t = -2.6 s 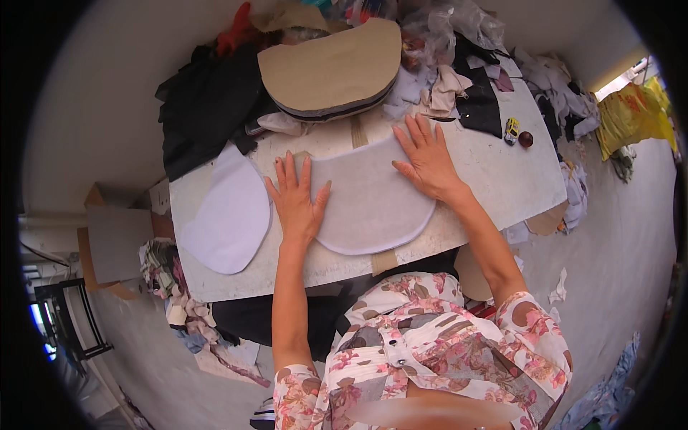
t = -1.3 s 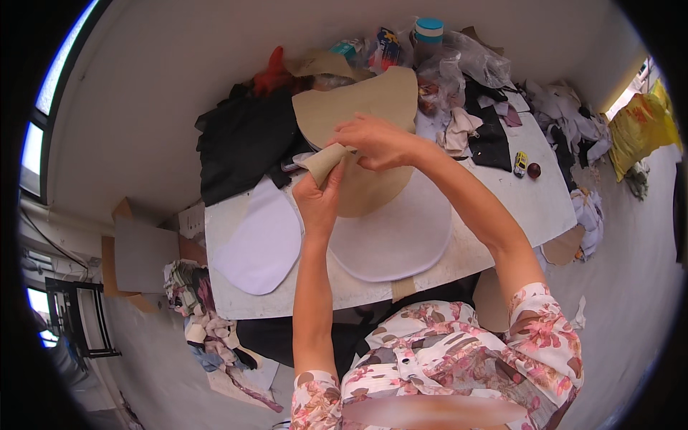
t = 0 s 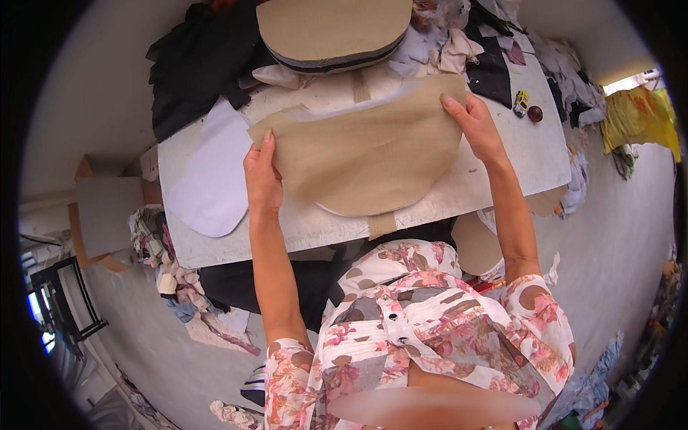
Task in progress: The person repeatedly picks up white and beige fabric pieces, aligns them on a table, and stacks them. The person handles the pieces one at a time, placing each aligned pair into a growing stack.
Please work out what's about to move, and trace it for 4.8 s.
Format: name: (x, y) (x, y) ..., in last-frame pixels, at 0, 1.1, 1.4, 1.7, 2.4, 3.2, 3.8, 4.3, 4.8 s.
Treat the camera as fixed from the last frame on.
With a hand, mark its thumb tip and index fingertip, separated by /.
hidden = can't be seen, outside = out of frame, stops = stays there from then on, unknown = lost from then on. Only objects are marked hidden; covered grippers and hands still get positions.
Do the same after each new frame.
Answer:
beige fabric piece: (363, 157) (361, 158) (345, 160) stops
white sheer fabric piece: (213, 174) (213, 174) (213, 174) (213, 174) (215, 171) (200, 182) (295, 186) (278, 236) (339, 210)
left hand: (267, 132)/(280, 131) (328, 148)/(310, 117) (281, 149)/(267, 125) (186, 216)/(186, 201) (190, 224)/(188, 215) (209, 213)/(192, 208) (251, 204)/(262, 185) (238, 234)/(246, 222) (250, 194)/(261, 185)
right hand: (445, 97)/(434, 97) (399, 125)/(403, 88) (396, 114)/(397, 86) (251, 190)/(248, 178) (224, 204)/(226, 200) (221, 106)/(222, 114) (310, 236)/(304, 234) (312, 202)/(292, 175) (438, 150)/(441, 130)

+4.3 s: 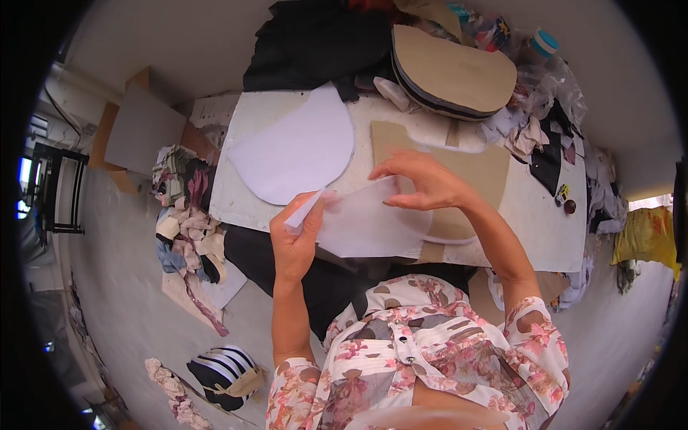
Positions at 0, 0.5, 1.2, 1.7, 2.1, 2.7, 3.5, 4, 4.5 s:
white sheer fabric piece: (368, 220) (431, 218) (440, 191) (444, 190) (442, 194) (458, 193) (458, 193) (458, 193) hidden
beige fabric piece: (453, 71) (453, 71) (453, 71) (453, 71) (453, 71) (456, 67) (432, 135) (452, 183) (429, 192)
left hand: (318, 205)/(328, 198) (343, 176)/(352, 173) (373, 141)/(364, 146) (374, 142)/(361, 132) (403, 167)/(395, 137) (394, 120)/(396, 115) (389, 97)/(389, 84) (360, 125)/(371, 120) (374, 134)/(375, 142)
right hand: (390, 207)/(382, 177) (500, 205)/(506, 191) (494, 169)/(497, 174) (491, 167)/(503, 161) (469, 176)/(483, 151) (436, 87)/(439, 86) (508, 123)/(509, 116) (545, 163)/(533, 153) (505, 160)/(498, 159)

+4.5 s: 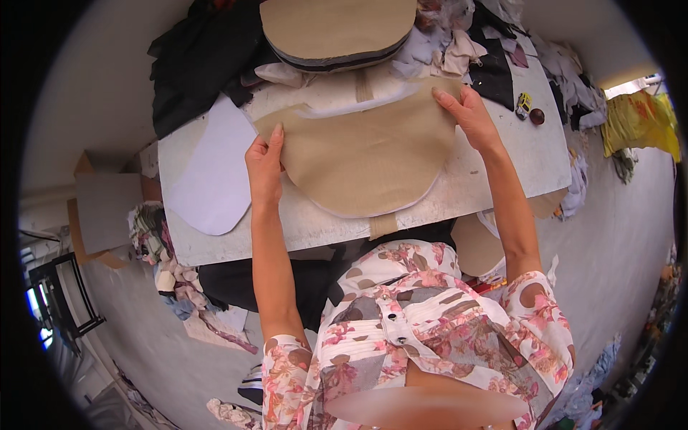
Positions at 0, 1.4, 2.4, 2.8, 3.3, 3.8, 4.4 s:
left hand: (279, 126)/(286, 132) (323, 145)/(294, 117) unknown

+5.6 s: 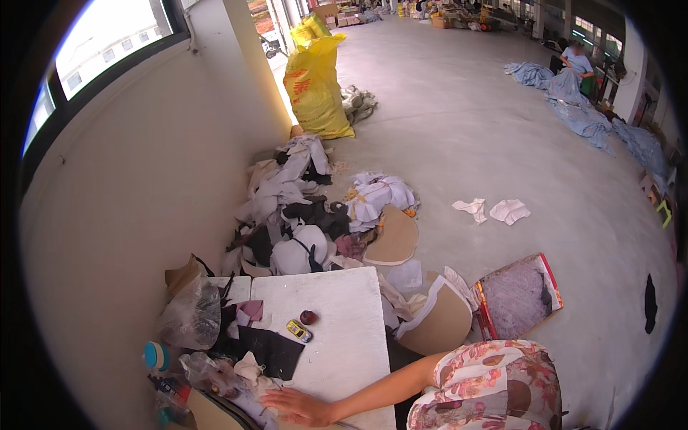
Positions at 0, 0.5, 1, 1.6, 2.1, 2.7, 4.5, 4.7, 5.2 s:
right hand: (281, 419)/(264, 403) (278, 417)/(262, 402) (279, 416)/(263, 400) (281, 404)/(280, 404) outside outside outside outside outside

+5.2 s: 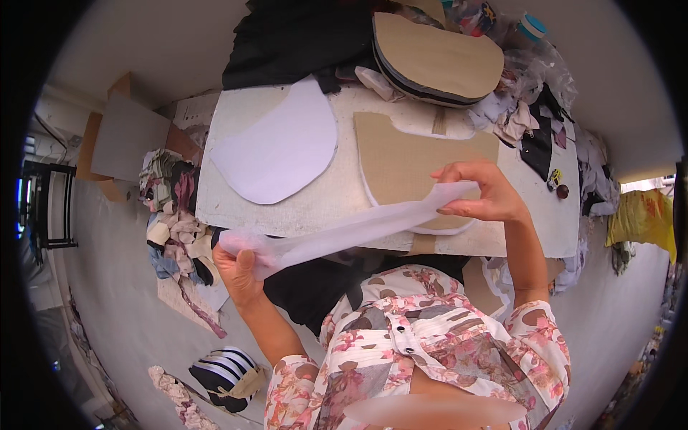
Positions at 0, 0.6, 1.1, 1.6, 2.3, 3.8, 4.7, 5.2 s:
white sheer fabric piece: (349, 230) (424, 191) (423, 182) (424, 183) (423, 181) (423, 181) hidden hidden
beige fabric piece: (436, 58) (436, 58) (436, 58) (436, 58) (443, 54) (449, 176) (424, 179) (428, 180)
left hand: (244, 253)/(246, 244) (354, 140)/(352, 145) (357, 133)/(349, 139) (385, 157)/(377, 126) (376, 108)/(378, 104) (340, 130)/(350, 122) (359, 129)/(349, 129) (389, 160)/(382, 127)
right hand: (444, 208)/(444, 194) (495, 163)/(496, 166) (484, 154)/(489, 157) (457, 167)/(467, 136) (420, 72)/(423, 70) (530, 154)/(518, 146) (482, 148)/(492, 149) (455, 167)/(466, 137)

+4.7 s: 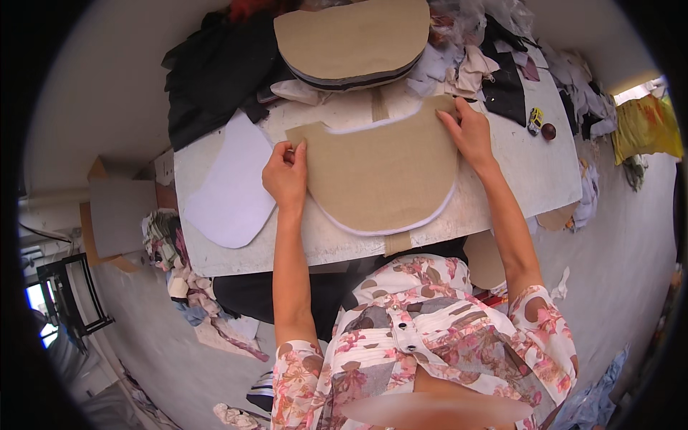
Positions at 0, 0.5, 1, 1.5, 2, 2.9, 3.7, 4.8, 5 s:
beige fabric piece: (376, 175) (379, 177) (349, 185) (349, 185) (349, 185) (349, 185) hidden hidden hidden
white sheer fabric piece: (232, 185) (232, 185) (232, 185) (234, 185) (236, 201) (296, 282) (381, 179) stops
left hand: (302, 144)/(293, 147) (341, 163)/(323, 133) (219, 230)/(221, 216) (216, 231)/(205, 225) (224, 248)/(271, 226) (244, 296)/(241, 293) (301, 145)/(295, 148) (334, 160)/(311, 128) (314, 140)/(301, 119)
right hand: (439, 113)/(451, 109) (414, 145)/(416, 109) (253, 219)/(249, 207) (247, 210)/(249, 207) (267, 226)/(264, 222) (388, 218)/(387, 206) (447, 124)/(452, 127) (411, 108)/(413, 84) (339, 65)/(343, 59)

